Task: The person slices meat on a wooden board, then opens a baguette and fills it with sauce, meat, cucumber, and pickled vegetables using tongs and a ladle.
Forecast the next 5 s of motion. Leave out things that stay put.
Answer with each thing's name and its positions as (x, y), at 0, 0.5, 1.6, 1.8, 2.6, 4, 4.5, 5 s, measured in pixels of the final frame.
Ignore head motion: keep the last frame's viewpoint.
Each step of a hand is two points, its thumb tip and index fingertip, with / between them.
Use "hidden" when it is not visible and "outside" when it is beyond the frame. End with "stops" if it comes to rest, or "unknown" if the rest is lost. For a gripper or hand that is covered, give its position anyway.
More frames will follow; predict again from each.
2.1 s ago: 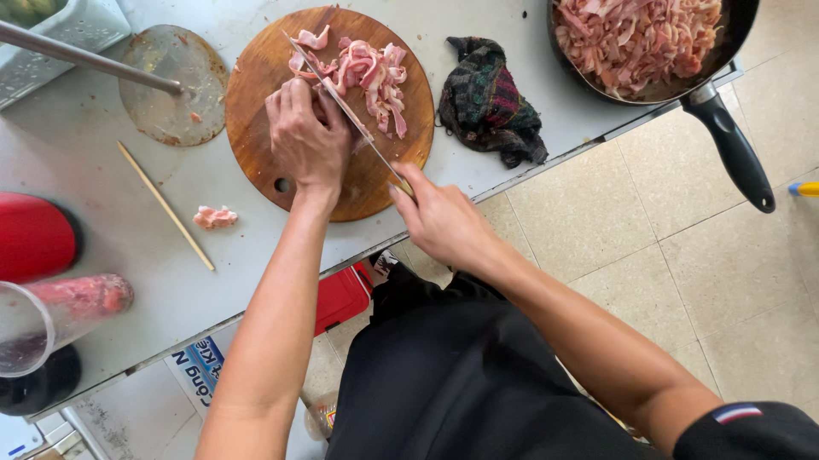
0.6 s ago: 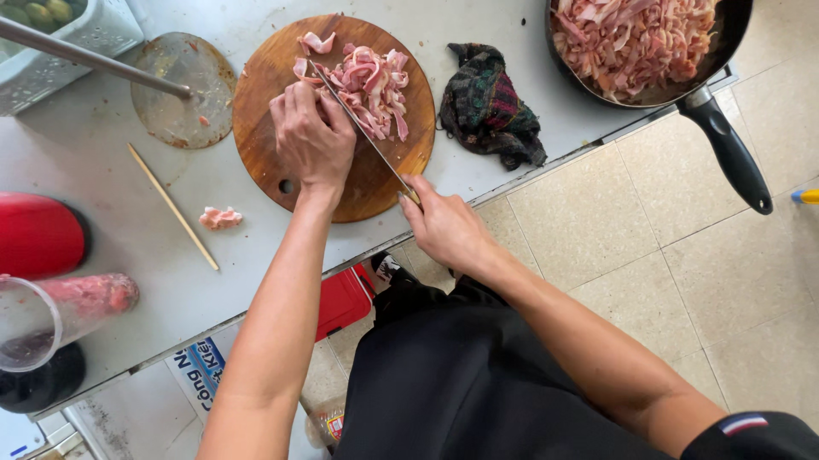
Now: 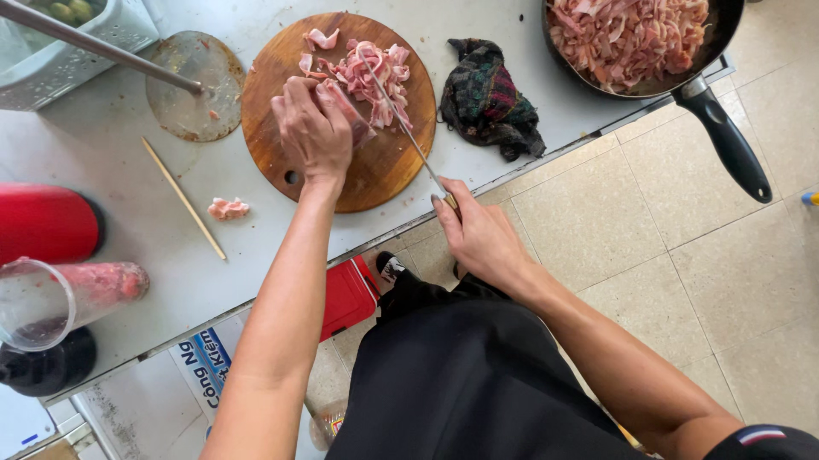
cleaver with wooden handle: (409, 135) (394, 131) (344, 115) (342, 109) (332, 91) (384, 129) (391, 127) (392, 126)
pale pink chunk of meat: (340, 109) (334, 107) (306, 105) (305, 99) (309, 95) (302, 82) (311, 78) (317, 93)
left hand: (320, 88)/(316, 89) (314, 83)/(307, 84) (301, 80)/(296, 86) (303, 80)/(294, 85) (306, 75)/(296, 81) (300, 63)/(291, 71) (300, 50)/(288, 66) (328, 92)/(285, 71)
right hand: (436, 206)/(440, 182) (433, 202)/(435, 182) (391, 181)/(389, 153) (386, 174)/(386, 147) (375, 153)/(378, 128) (425, 189)/(426, 174) (431, 193)/(435, 173) (424, 187)/(429, 171)

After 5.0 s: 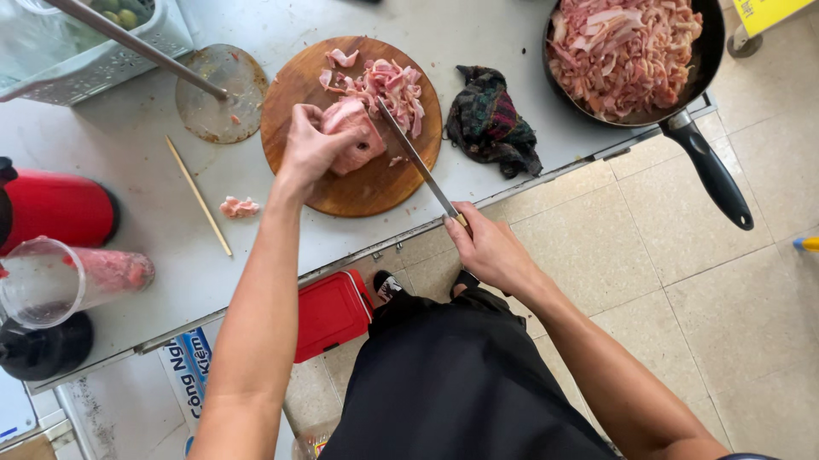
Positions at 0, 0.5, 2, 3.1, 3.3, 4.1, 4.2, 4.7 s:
cleaver with wooden handle: (420, 165) (412, 152) (430, 157) (434, 155) (436, 152) (443, 138) (442, 138) (437, 143)
pale pink chunk of meat: (352, 132) (342, 156) (384, 171) (389, 174) (400, 158) (404, 126) (409, 124) (388, 124)
pink meat block with hole: (361, 153) (353, 159) (385, 179) (397, 178) (408, 164) (411, 151) (412, 150) (384, 148)
left hand: (363, 132)/(324, 112) (315, 126)/(310, 127) (391, 170)/(388, 144) (386, 180)/(381, 145) (398, 169)/(382, 147) (395, 157)/(405, 147) (407, 152)/(402, 141) (366, 126)/(361, 116)
right hand: (446, 219)/(449, 205) (433, 190)/(430, 194) (466, 197)/(463, 205) (470, 190)/(465, 196) (469, 186)/(464, 191) (476, 178)/(469, 183) (474, 177)/(470, 185) (479, 180)/(465, 181)

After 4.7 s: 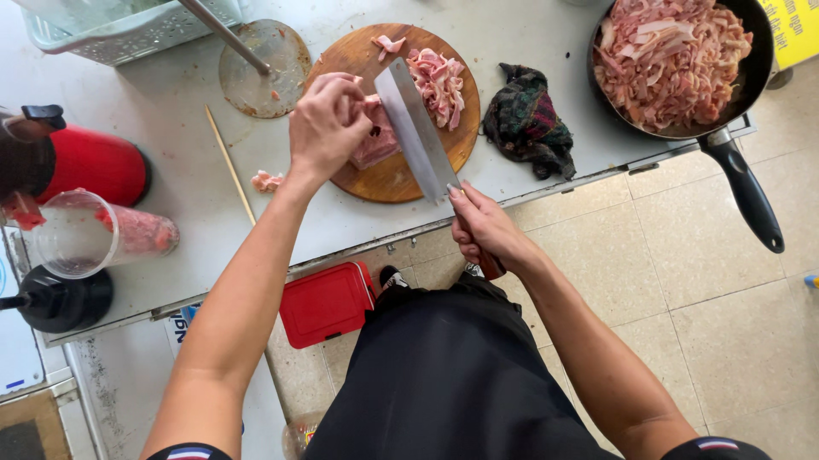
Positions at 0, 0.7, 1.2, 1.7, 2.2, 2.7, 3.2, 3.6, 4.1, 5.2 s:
cleaver with wooden handle: (424, 146) (424, 159) (420, 148) (419, 145) (415, 140) (410, 137) (378, 159) (390, 156) (396, 148) (365, 163)
pale pink chunk of meat: (360, 109) (275, 89) (295, 91) (290, 91) (250, 91) (206, 88) stops
pink meat block with hole: (377, 142) (377, 142) (377, 142) (377, 142) (377, 142) (367, 135) (297, 140) (290, 140) (350, 150) (339, 134)
left hand: (360, 111)/(357, 100) (313, 100)/(268, 44) (347, 110)/(316, 43) (336, 105)/(329, 77) (280, 75)/(281, 78) (357, 124)/(330, 118) (284, 122)/(265, 121) (267, 121)/(256, 119) (337, 122)/(326, 126) (338, 120)/(331, 110)
right hand: (453, 191)/(441, 189) (451, 204)/(441, 210) (443, 189)/(441, 206) (444, 190)/(438, 203) (440, 184)/(432, 192) (434, 188)/(432, 190) (414, 206)/(411, 205) (424, 202)/(426, 208) (426, 193)/(428, 188) (388, 219)/(397, 196)

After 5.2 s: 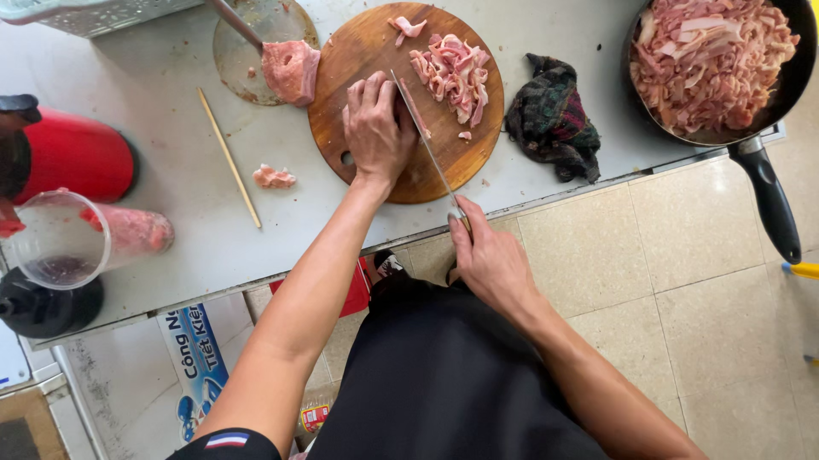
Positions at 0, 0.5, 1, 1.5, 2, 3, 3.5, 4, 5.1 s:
cleaver with wooden handle: (431, 153) (426, 117) (424, 110) (443, 160) (445, 156) (430, 126) (425, 117) (435, 164) (442, 141)
pink meat block with hole: (398, 112) (401, 109) (401, 103) (400, 98) (403, 106) (405, 110) (401, 104) (400, 95) (410, 90)
left hand: (403, 97)/(395, 85) (407, 96)/(400, 75) (404, 89)/(399, 70) (402, 86)/(399, 75) (408, 90)/(405, 84) (412, 93)/(403, 83) (411, 93)/(401, 84) (407, 81)/(399, 78) (419, 75)/(412, 68)
right hand: (452, 218)/(459, 192) (441, 181)/(447, 157) (445, 181)/(448, 157) (464, 223)/(467, 201) (466, 230)/(471, 207) (439, 195)/(445, 171) (433, 187)/(441, 164) (449, 231)/(455, 209) (443, 203)/(451, 179)

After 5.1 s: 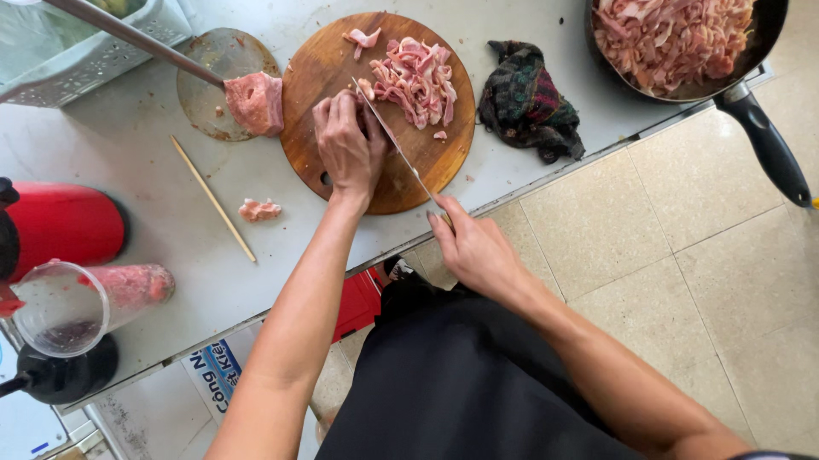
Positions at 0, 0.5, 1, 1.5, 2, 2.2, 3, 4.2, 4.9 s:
cleaver with wooden handle: (403, 156) (387, 134) (405, 142) (375, 120) (387, 120) (399, 144) (391, 133) (398, 141) (393, 140)
pink meat block with hole: (365, 123) (358, 121) (365, 122) (354, 118) (354, 106) stops
left hand: (366, 107)/(358, 104) (363, 107)/(357, 105) (356, 98)/(350, 93) (361, 98)/(349, 90) (360, 87)/(350, 86) (359, 90)/(349, 89) (362, 87)/(354, 91) (356, 85)/(346, 87) (353, 80)/(344, 85)
right hand: (425, 210)/(427, 184) (419, 204)/(423, 185) (434, 211)/(438, 189) (404, 188)/(409, 166) (408, 183)/(413, 160) (418, 203)/(423, 180) (419, 203)/(424, 179) (421, 202)/(423, 182) (416, 203)/(422, 175)

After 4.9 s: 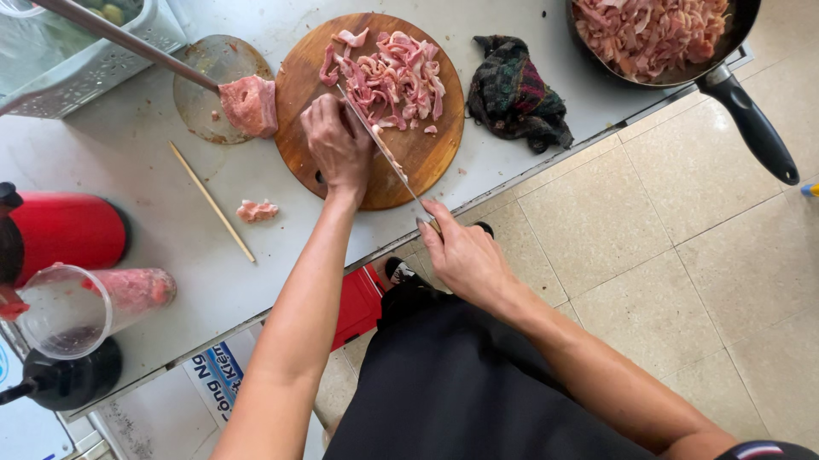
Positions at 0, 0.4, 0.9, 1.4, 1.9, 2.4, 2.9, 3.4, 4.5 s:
cleaver with wooden handle: (389, 158) (383, 157) (365, 135) (403, 137) (360, 200) (408, 222) (407, 213) outside hidden
pink meat block with hole: (349, 124) (347, 128) (343, 126) (344, 135) (270, 215) (270, 215) (270, 215) (270, 215) hidden
dark patterned cloth: (517, 96) (517, 96) (517, 96) (517, 96) (517, 96) (517, 96) (394, 263) outside outside
left hand: (348, 104)/(340, 109) (345, 108)/(333, 107) (342, 109)/(333, 112) (325, 111)/(319, 109) (398, 221)/(383, 176) (316, 251)/(305, 216) (370, 227)/(373, 215) outside outside
right hand: (415, 216)/(419, 189) (405, 205)/(408, 180) (401, 201)/(405, 183) (440, 207)/(443, 184) (424, 237)/(411, 171) (471, 264)/(478, 197) (439, 233)/(445, 206) outside outside

